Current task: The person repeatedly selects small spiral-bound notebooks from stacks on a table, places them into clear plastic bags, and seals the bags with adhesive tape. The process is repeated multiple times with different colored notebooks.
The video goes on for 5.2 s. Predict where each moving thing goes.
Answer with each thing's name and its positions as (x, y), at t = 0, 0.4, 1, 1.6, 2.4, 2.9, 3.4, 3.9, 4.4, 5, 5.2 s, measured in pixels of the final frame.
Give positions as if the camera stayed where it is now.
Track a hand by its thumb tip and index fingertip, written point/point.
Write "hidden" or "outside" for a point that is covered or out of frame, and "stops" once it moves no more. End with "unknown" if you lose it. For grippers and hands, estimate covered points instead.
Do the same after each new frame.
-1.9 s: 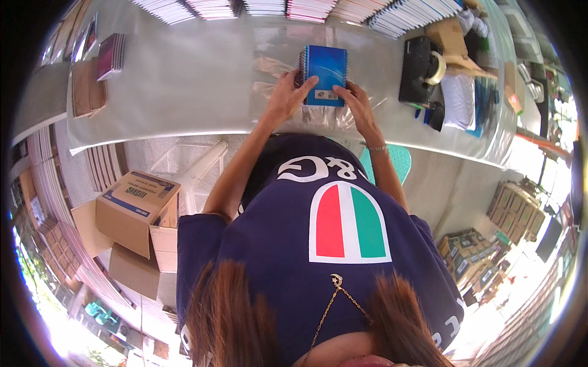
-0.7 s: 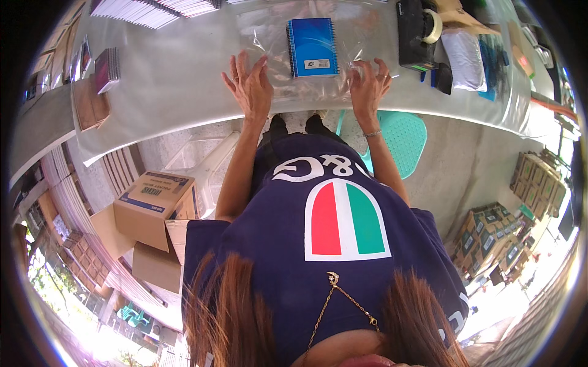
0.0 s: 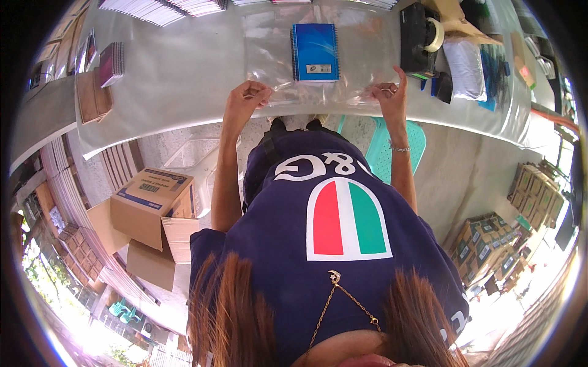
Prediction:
left hand: (266, 88)/(264, 86) (264, 89)/(246, 71) (276, 58)/(255, 47) (287, 42)/(284, 42) (308, 47)/(303, 47) (306, 53)/(304, 51) (298, 68)/(300, 48) (312, 75)/(313, 38) (318, 79)/(318, 39) (319, 75)/(318, 34) (317, 76)/(318, 32)
right hand: (374, 88)/(391, 69) (374, 90)/(387, 68) (369, 59)/(379, 47) (347, 49)/(347, 48) (328, 53)/(330, 50) (322, 56)/(325, 53) (323, 52)/(328, 49) (325, 49)/(330, 50) (323, 50)/(325, 52) (328, 54)/(325, 49) (323, 62)/(322, 45)

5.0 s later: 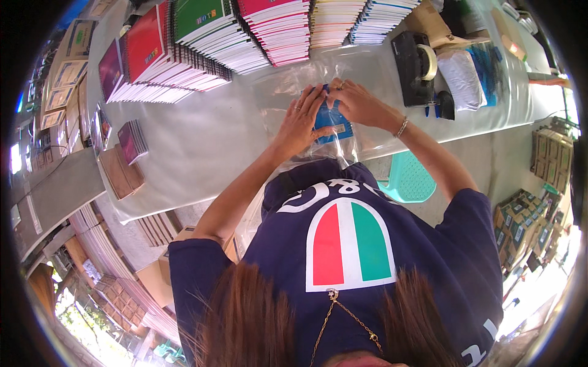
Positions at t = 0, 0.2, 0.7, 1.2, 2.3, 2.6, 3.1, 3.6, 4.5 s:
stack of small spiral notebooks with blue and purple outer covers: (330, 114) (330, 114) (330, 114) (330, 114) (330, 114) (330, 114) (330, 114) (329, 111) (328, 126)
clear plastic wrapping sheet: (330, 114) (330, 112) (327, 112) (326, 112) (327, 112) (327, 112) (328, 112) (329, 109) (328, 128)
strip of clear tape: hidden hidden hidden hidden (421, 113) (322, 102) (315, 107) hidden hidden
left hand: (334, 131)/(324, 91) (332, 131)/(323, 90) (319, 118)/(315, 100) (316, 120)/(308, 101) (319, 121)/(310, 101) (319, 121)/(311, 101) (318, 124)/(306, 103) (322, 105)/(303, 91) (324, 140)/(324, 127)
right hand: (337, 109)/(334, 104) (335, 117)/(330, 102) (325, 124)/(315, 94) (421, 88)/(428, 84) (415, 119)/(416, 116) (325, 104)/(331, 101) (315, 107)/(327, 99) (336, 93)/(343, 81) (353, 125)/(350, 114)

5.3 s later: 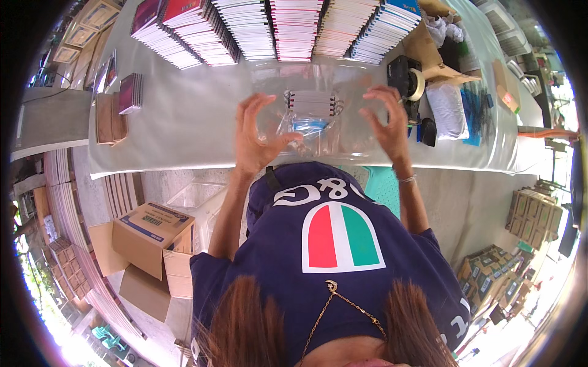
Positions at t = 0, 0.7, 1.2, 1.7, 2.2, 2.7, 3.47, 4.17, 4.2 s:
left hand: (301, 134)/(278, 99) (304, 122)/(305, 113) (304, 103)/(297, 83) (306, 104)/(307, 91) (311, 99)/(316, 93) (324, 89)/(323, 66) (313, 91)/(324, 64) (311, 92)/(305, 62) (308, 96)/(302, 65)
right hand: (359, 114)/(364, 97) (317, 122)/(317, 106) (316, 104)/(315, 85) (320, 103)/(311, 94) (318, 101)/(324, 82) (316, 101)/(325, 79) (316, 100)/(322, 84) (315, 101)/(316, 90) (315, 101)/(315, 90)

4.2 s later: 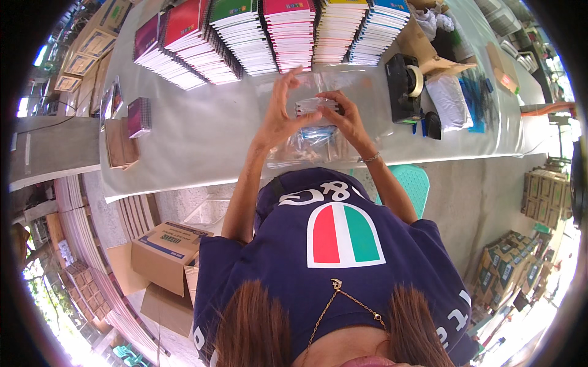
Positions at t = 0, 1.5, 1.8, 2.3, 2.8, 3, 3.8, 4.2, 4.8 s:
stack of small spiral notebooks with blue and purple outer covers: (318, 114) (319, 121) (319, 122) (317, 124) (317, 121) (317, 121) (319, 120) (321, 120) (332, 107)
clear plastic wrapping sheet: (318, 114) (320, 121) (319, 122) (317, 125) (320, 121) (320, 121) (323, 120) (322, 120) (333, 105)
strip of clear tape: hidden hidden hidden (415, 133) (370, 145) (325, 127) (320, 129) hidden hidden
left hand: (313, 105)/(304, 76) (317, 133)/(321, 123) (314, 131)/(317, 125) (311, 133)/(312, 131) (314, 134)/(318, 132) (312, 134)/(317, 131) (311, 137)/(324, 108) (320, 139)/(327, 103) (312, 129)/(307, 90)
right hand: (320, 109)/(319, 99) (406, 108)/(414, 104) (419, 106)/(417, 110) (422, 129)/(418, 131) (378, 135)/(374, 139) (328, 126)/(327, 136) (323, 125)/(328, 137) (327, 132)/(343, 141) (330, 126)/(343, 94)

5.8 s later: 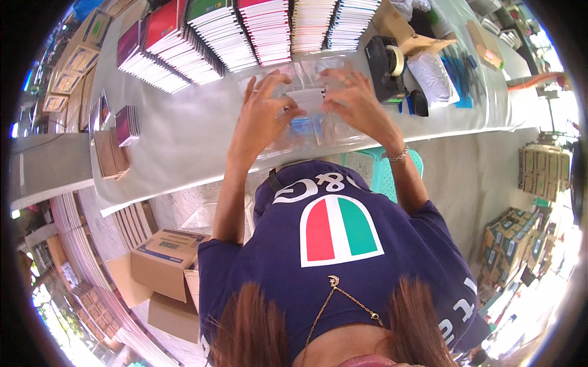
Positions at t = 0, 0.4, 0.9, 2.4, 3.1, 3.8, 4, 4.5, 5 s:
clear plastic wrapping sheet: (304, 106) (300, 92) (305, 108) (304, 105) (306, 106) (308, 109) stops
strip of clear tape: hidden hidden hidden hidden hidden hidden hidden (400, 114) (322, 115)
left hand: (297, 113)/(294, 101) (277, 82)/(282, 57) (295, 126)/(276, 103) (299, 102)/(294, 86) (298, 105)/(300, 97) (303, 117)/(307, 113) (301, 116)/(306, 114) (302, 118)/(305, 117) (302, 121)/(306, 121)
right hand: (331, 103)/(329, 100) (320, 74)/(316, 59) (328, 135)/(334, 103) (310, 101)/(303, 89) (313, 117)/(308, 103) (403, 88)/(403, 88) (402, 86)/(400, 89) (403, 111)/(402, 114) (326, 114)/(325, 123)

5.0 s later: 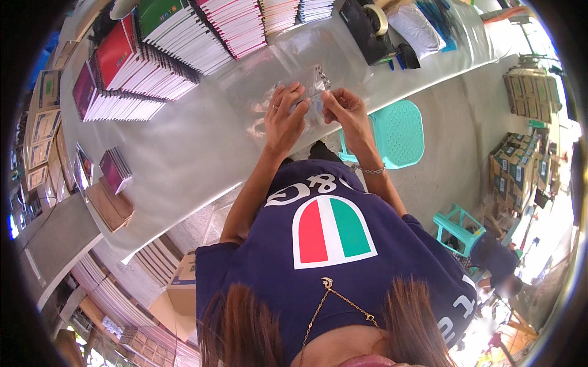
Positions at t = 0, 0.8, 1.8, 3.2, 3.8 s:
stack of small spiral notebooks with blue and purple outer covers: (306, 90) (306, 91) (307, 84) (97, 175) (103, 175)
clear plastic wrapping sheet: (306, 90) (306, 91) (307, 84) (97, 175) (103, 175)
left hand: (300, 106)/(305, 105) (303, 108)/(312, 86) (302, 106)/(294, 71) (98, 186)/(101, 180) (106, 182)/(107, 177)
right hand: (326, 93)/(326, 102) (314, 92)/(318, 102) (310, 103)/(330, 62) (290, 117)/(284, 110) (313, 96)/(310, 89)

